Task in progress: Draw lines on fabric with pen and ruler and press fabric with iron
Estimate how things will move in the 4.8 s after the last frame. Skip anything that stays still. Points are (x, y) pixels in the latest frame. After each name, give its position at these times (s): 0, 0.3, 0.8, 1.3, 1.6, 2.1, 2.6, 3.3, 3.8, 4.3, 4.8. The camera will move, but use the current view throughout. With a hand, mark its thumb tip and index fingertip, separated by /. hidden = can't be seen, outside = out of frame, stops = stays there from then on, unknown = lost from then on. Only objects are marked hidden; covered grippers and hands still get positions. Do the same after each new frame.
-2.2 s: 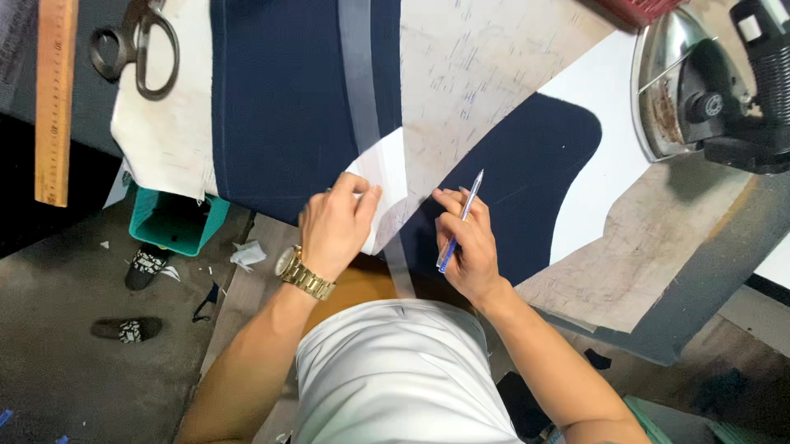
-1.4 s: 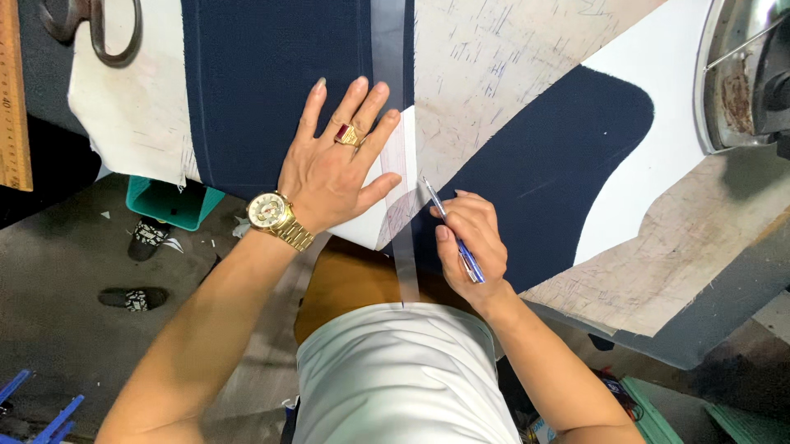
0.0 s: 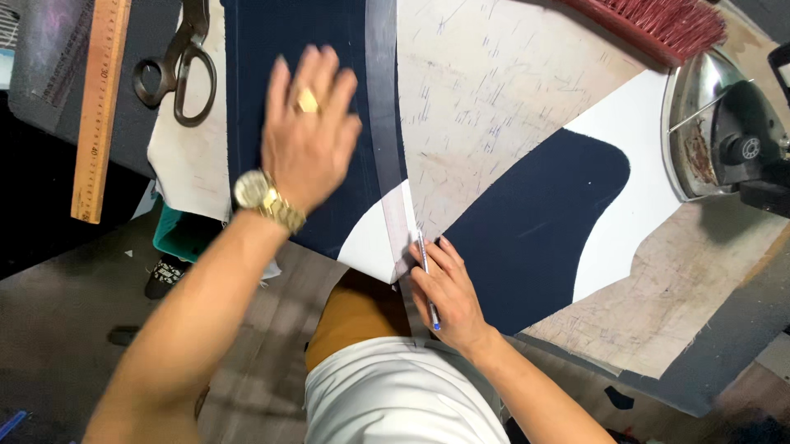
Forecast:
clear curved plastic ruler: (385, 123) (368, 132) (380, 153) (387, 159) stops
left hand: (358, 115)/(354, 71) (380, 172)/(378, 122) (393, 217)/(390, 172) (397, 225)/(394, 181) (396, 221)/(392, 182) stops
right hand: (411, 280)/(411, 271) (420, 282)/(418, 275) (418, 293)/(417, 285) (410, 290)/(421, 285) (410, 290)/(420, 284) stops

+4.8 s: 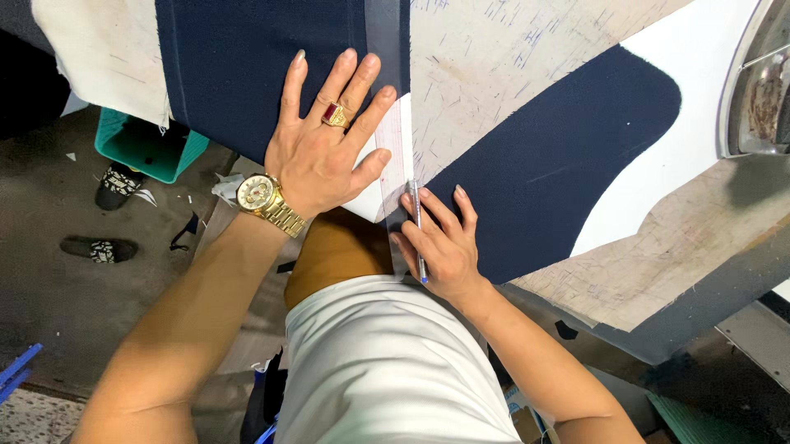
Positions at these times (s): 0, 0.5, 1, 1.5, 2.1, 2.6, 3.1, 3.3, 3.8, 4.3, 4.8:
blue and clear ballpoint pen: (418, 232) (428, 234) (458, 131) (466, 85) (456, 131) (453, 96) outside stops
clear curved plastic ruler: (385, 68) (388, 60) (385, 55) (387, 53) (388, 58) (386, 54) outside outside outside stops
steam iron with black handle: (760, 86) (760, 86) (760, 86) (760, 86) (760, 86) (760, 86) (760, 86) (776, 70) outside (676, 174) (712, 181)
left hand: (388, 144)/(393, 90) (396, 183)/(396, 87) stops
right hand: (398, 229)/(406, 229) (429, 230)/(414, 226) (426, 127)/(427, 132) (423, 94)/(422, 102) (419, 125)/(419, 121) (418, 100)/(422, 87) outside outside outside outside/(779, 188) outside

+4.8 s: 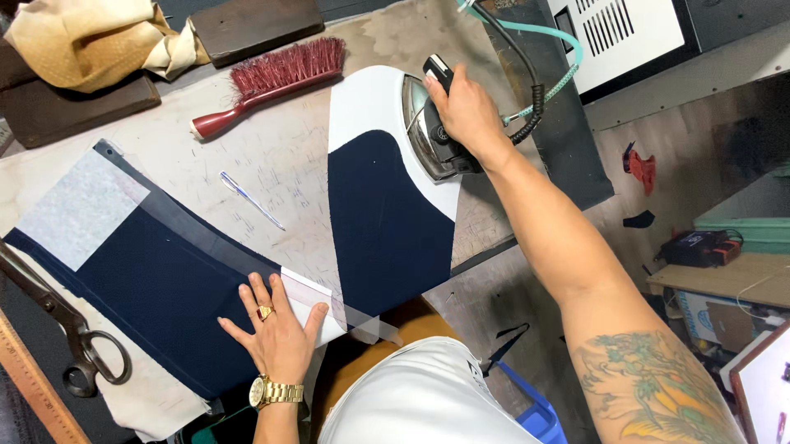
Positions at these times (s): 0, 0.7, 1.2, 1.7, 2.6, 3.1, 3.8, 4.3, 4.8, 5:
blue and clear ballpoint pen: (252, 200) (252, 200) (240, 208) (260, 233) (294, 275) (319, 206) (212, 258) (194, 254) (169, 200) (204, 290)
clear curved plastic ruler: (228, 250) (223, 251) (120, 297) (36, 366) (23, 387) (23, 387) (23, 387) (38, 389) (50, 385) (56, 395)
navy fabric panel with white interfacing: (160, 277) (160, 277) (160, 277) (160, 277) (132, 241) (116, 222) (109, 227) (127, 233) (157, 238) (160, 231)
left hand: (324, 304)/(272, 276) (377, 322)/(388, 329) (226, 438)/(224, 426) outside unknown
right hand: (428, 78)/(452, 89) (397, 126)/(400, 114) (243, 240)/(244, 228) (84, 155)/(102, 152) (288, 282)/(292, 272) (301, 207)/(300, 210) (207, 275)/(190, 258) (190, 284)/(177, 254) (157, 239)/(154, 207) (209, 298)/(193, 294)

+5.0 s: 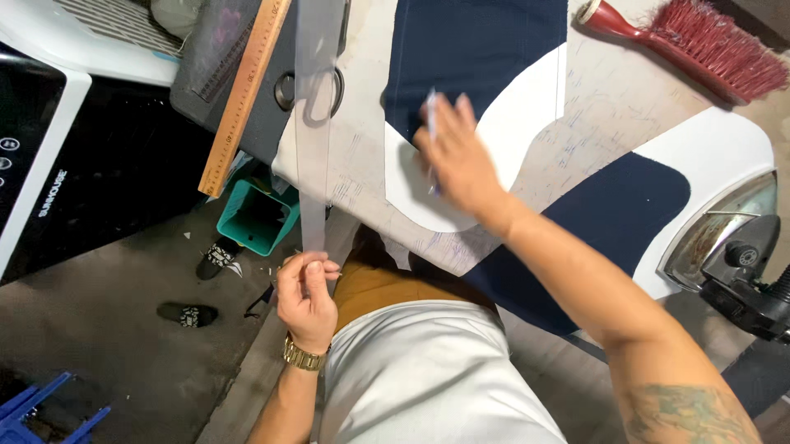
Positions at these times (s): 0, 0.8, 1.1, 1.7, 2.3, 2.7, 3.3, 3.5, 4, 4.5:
blue and clear ballpoint pen: (432, 139) (476, 93) (443, 174) (435, 235) (428, 232) (427, 230) (426, 230) (427, 229) (430, 234) (427, 227)
clear curved plastic ruler: (315, 105) (388, 101) (390, 121) (368, 128) (371, 131) (371, 127) (371, 128) (373, 120) (373, 94) (374, 98)
navy fabric panel with white interfacing: (469, 62) (458, 81) (456, 91) (428, 113) stops
left hand: (313, 265)/(315, 255) (378, 238)/(381, 231) (377, 209)/(371, 195) (384, 196)/(378, 148) (384, 191)/(377, 152) (383, 189)/(378, 150) stops
right hand: (425, 147)/(425, 133) (438, 109)/(457, 87) (428, 181)/(429, 163) (398, 240)/(420, 222) (382, 249)/(417, 226) (383, 245)/(417, 226) (383, 244)/(417, 225) (384, 246)/(415, 225) (390, 245)/(415, 221) (387, 244)/(412, 214)

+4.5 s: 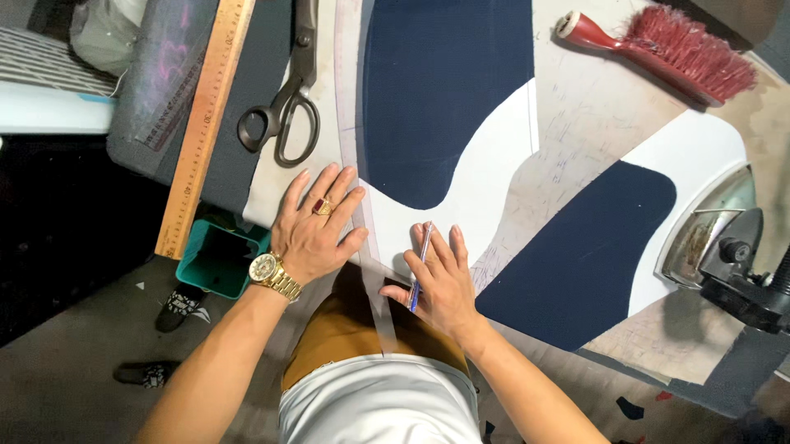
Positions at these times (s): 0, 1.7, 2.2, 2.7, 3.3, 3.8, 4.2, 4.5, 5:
blue and clear ballpoint pen: (421, 266) (434, 365) (392, 313) (429, 265) stops
clear curved plastic ruler: (349, 136) (353, 166) stops
right hand: (379, 290)/(404, 255) (438, 386)/(432, 392) (361, 329)/(363, 311) (383, 293)/(416, 256) (383, 292)/(414, 255) stops

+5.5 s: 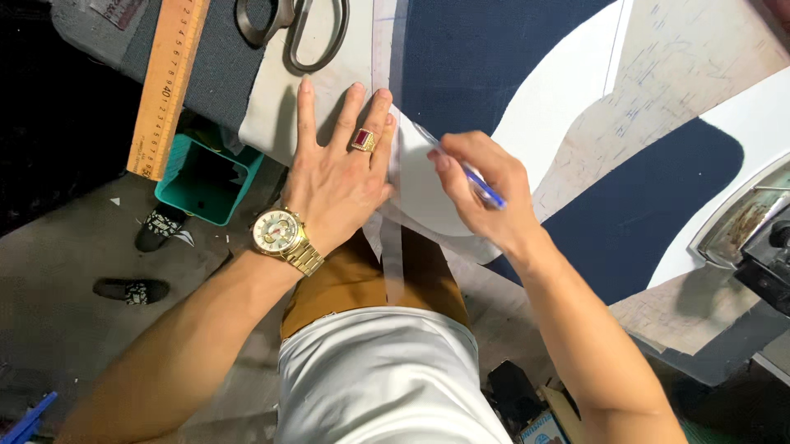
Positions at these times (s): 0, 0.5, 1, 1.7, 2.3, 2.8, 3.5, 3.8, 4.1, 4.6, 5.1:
blue and clear ballpoint pen: (462, 168) (446, 146) (433, 218) (444, 209) (447, 146) (448, 310) (509, 281) (540, 275) (526, 40) outside outside
clear curved plastic ruler: (388, 76) (387, 76) (389, 73) (387, 79) (387, 82) (379, 89) outside outside outside outside outside
wooden straight ruler: (168, 84) (168, 84) (168, 84) (168, 84) (168, 84) (168, 84) (168, 84) (168, 84) (168, 84) (168, 84) outside
left hand: (392, 187)/(394, 114) (394, 189)/(394, 113) (397, 186)/(394, 113) (390, 184)/(394, 113) (388, 176)/(390, 119) (384, 189)/(386, 126) (260, 146)/(240, 97) (178, 141)/(150, 97) (122, 162)/(79, 125) outside outside
right hand: (444, 161)/(436, 158) (426, 142)/(421, 146) (415, 212)/(415, 205) (423, 207)/(412, 198) (419, 164)/(414, 168) (429, 300)/(430, 297) (481, 270)/(477, 262) (514, 257)/(510, 246) (497, 41)/(493, 25) outside outside

